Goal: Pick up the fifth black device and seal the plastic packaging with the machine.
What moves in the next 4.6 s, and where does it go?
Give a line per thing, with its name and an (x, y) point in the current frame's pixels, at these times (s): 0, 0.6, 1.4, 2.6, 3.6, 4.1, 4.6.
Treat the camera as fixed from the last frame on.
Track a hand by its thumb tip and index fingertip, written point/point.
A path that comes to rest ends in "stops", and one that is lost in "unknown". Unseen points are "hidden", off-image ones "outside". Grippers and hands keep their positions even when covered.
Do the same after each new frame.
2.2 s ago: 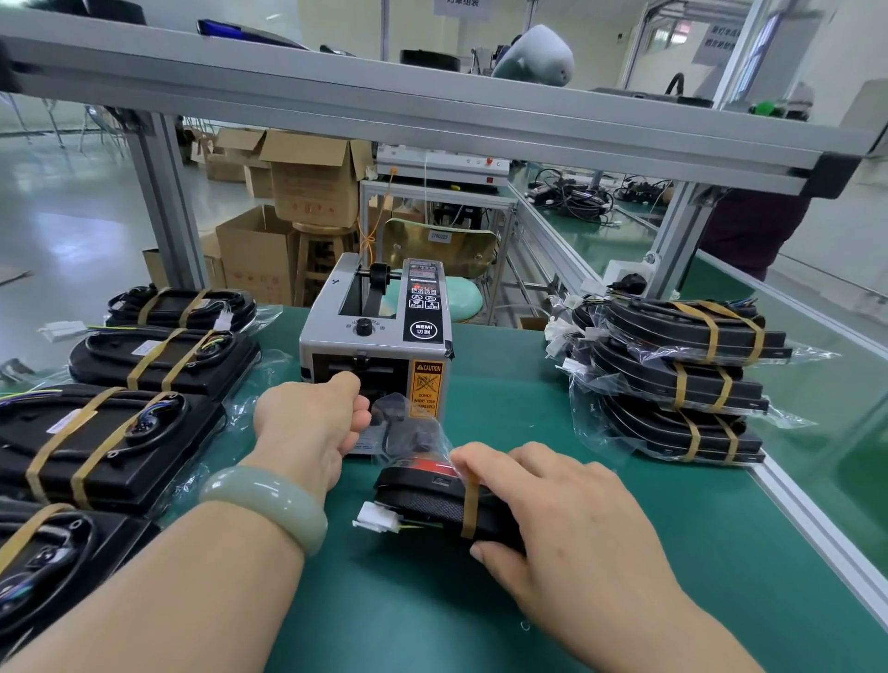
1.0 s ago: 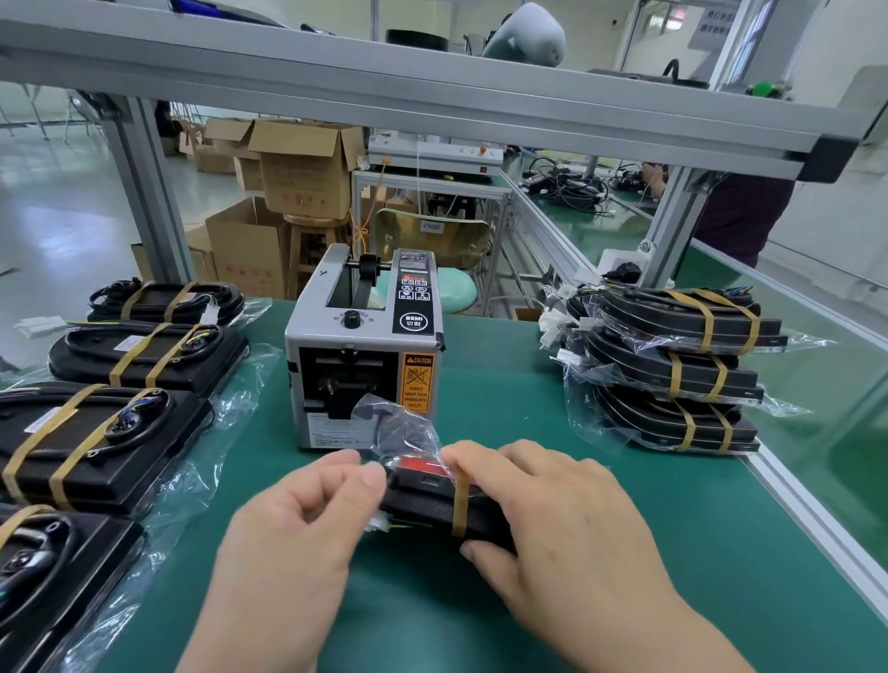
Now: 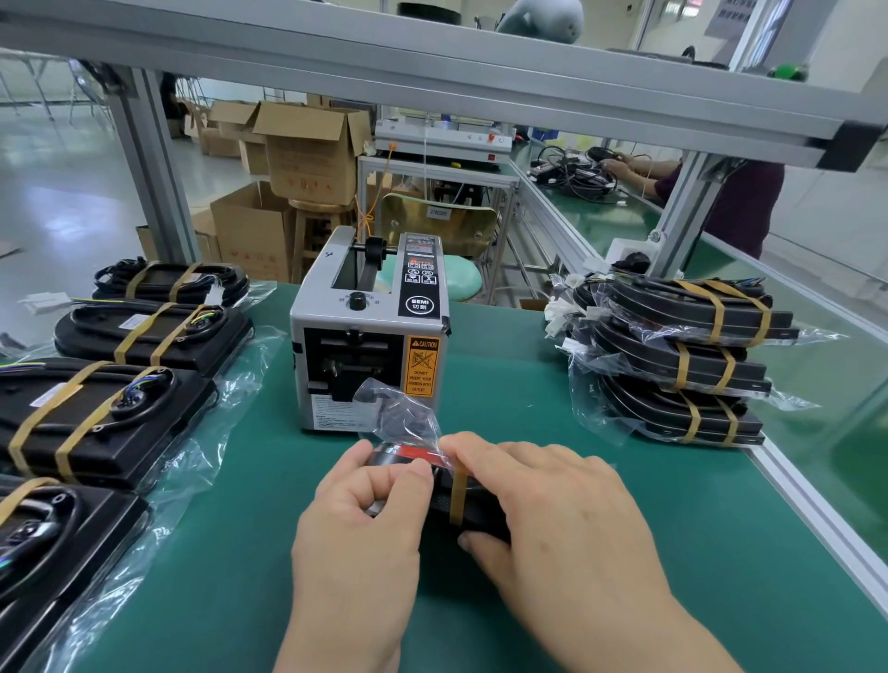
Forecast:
black device in clear plastic with yellow bands: (462, 494) (460, 492) (460, 493) (461, 498) (484, 468) (497, 484) (559, 472)
left hand: (420, 463)/(440, 475) (417, 457)/(442, 471) (426, 457)/(439, 456) (434, 456)/(424, 478) (430, 403)/(434, 415) (385, 396)/(428, 409) (348, 357)/(355, 370)
right hand: (463, 580)/(452, 468) (463, 569)/(451, 464) (453, 546)/(438, 447) (444, 517)/(441, 421) (484, 485)/(514, 391) (520, 570)/(542, 453) (547, 532)/(578, 455)

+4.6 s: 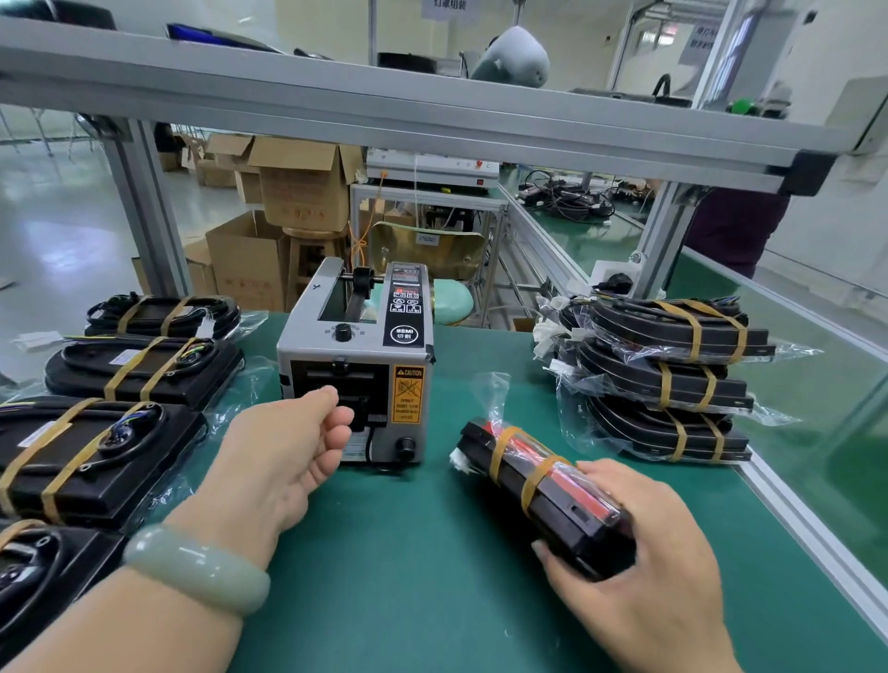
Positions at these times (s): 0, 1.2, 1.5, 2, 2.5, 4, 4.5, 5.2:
black device in clear plastic with yellow bands: (544, 497) (524, 522) (529, 523) (525, 520) (520, 520) (525, 556) (550, 509) (419, 454)
left hand: (335, 386)/(343, 400) (506, 516)/(518, 535) (524, 529)/(542, 551) (528, 526)/(548, 542) (543, 548)/(548, 533) (396, 394)/(423, 414) (398, 463)/(405, 457) (342, 477)/(388, 451)
right hand: (535, 557)/(560, 479) (498, 559)/(535, 489) (499, 537)/(524, 496) (498, 544)/(526, 490) (504, 536)/(525, 493) (626, 650)/(578, 507) (635, 584)/(586, 456) (626, 441)/(614, 407)

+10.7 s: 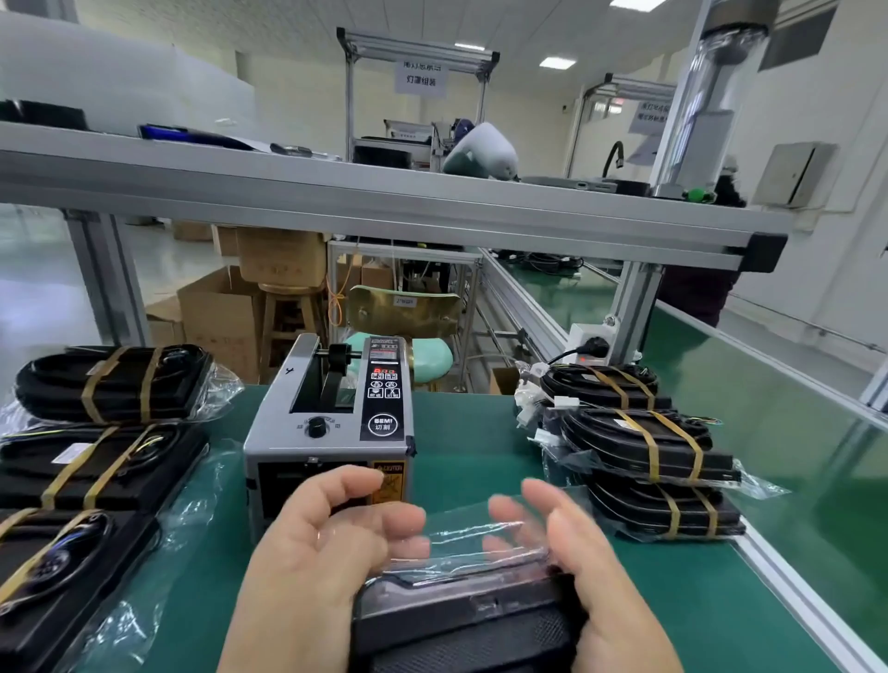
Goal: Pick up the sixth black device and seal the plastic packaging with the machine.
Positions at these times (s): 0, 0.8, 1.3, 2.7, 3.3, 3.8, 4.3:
black device in clear plastic with yellow bands: (465, 617) hidden hidden (505, 604) (499, 615) (494, 624) (493, 623)

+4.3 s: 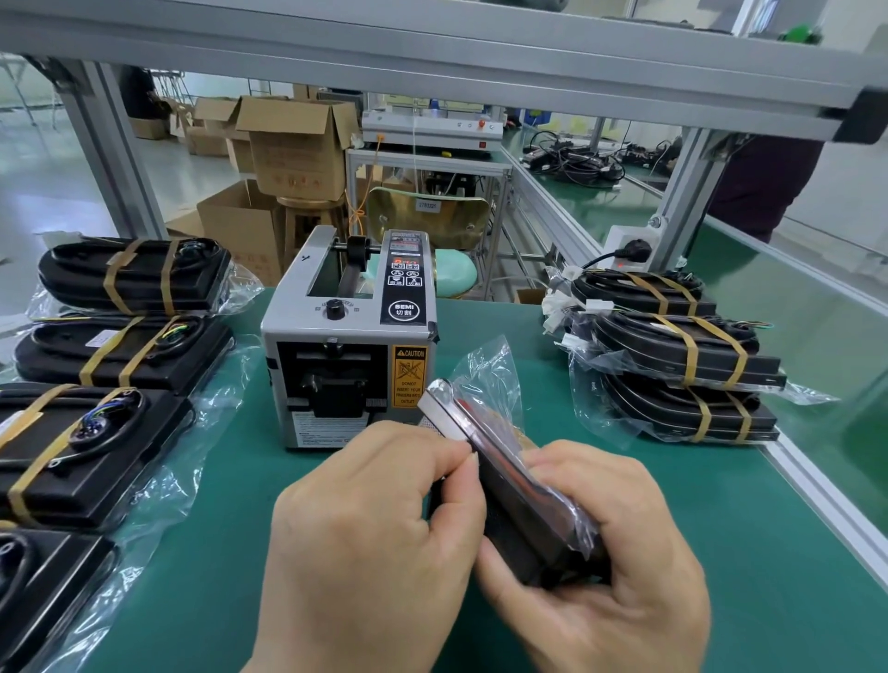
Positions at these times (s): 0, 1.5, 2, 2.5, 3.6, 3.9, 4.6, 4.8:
black device in clear plastic with yellow bands: (516, 488) (583, 451) (579, 459) (500, 492) (462, 496) (459, 496) (451, 503) (450, 504)
left hand: (456, 443)/(468, 461) (545, 447)/(557, 417) (483, 387)/(506, 370) (493, 440)/(474, 426) (330, 369)/(332, 380) (330, 364)/(333, 378) (322, 368)/(325, 377) (331, 357)/(329, 372)
right hand: (464, 506)/(519, 464) (592, 429)/(680, 366) (535, 503)/(616, 421) (445, 519)/(457, 348) (474, 564)/(393, 453) (462, 554)/(418, 426) (449, 559)/(411, 440) (449, 559)/(414, 439)

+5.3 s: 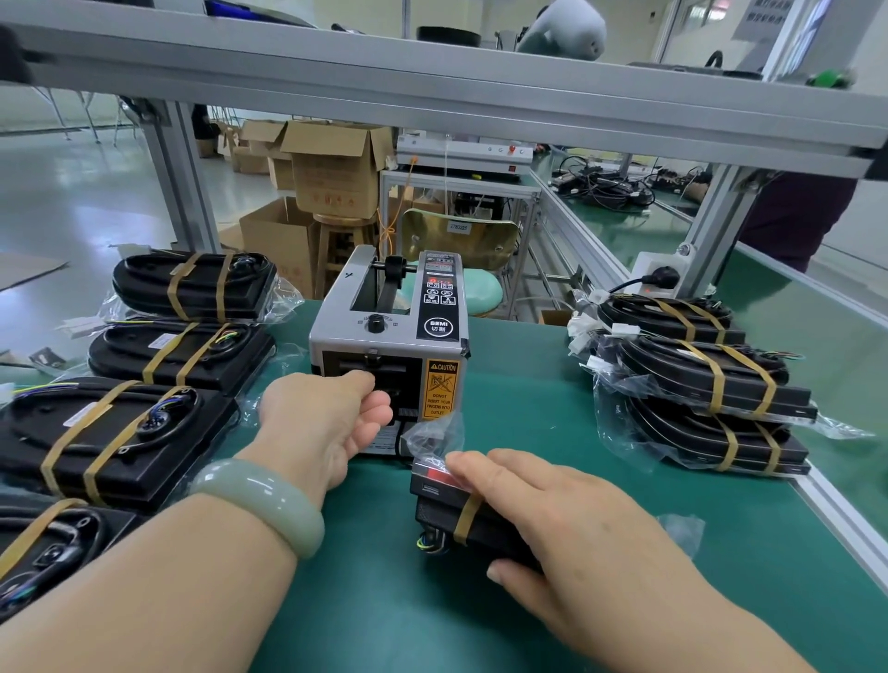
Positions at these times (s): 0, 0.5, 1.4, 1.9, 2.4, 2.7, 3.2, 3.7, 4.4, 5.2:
black device in clear plastic with yellow bands: (476, 512) (476, 506) (471, 513) (465, 512) (468, 513) (466, 513) (477, 513) (525, 503) (508, 531) (487, 539)
left hand: (365, 373)/(364, 383) (368, 400)/(373, 416) (418, 465)/(439, 475) (416, 461)/(427, 466) (418, 462)/(418, 457) (422, 461)/(418, 456) (444, 461)/(465, 427) (429, 427)/(472, 421) (395, 428)/(444, 445) (381, 415)/(409, 418)
right hand: (475, 566)/(444, 449) (475, 569)/(442, 444) (456, 561)/(432, 435) (467, 589)/(442, 456) (467, 590)/(442, 459) (456, 569)/(433, 440) (476, 586)/(450, 453) (534, 611)/(565, 454) (574, 495)/(565, 492) (572, 538)/(550, 533)

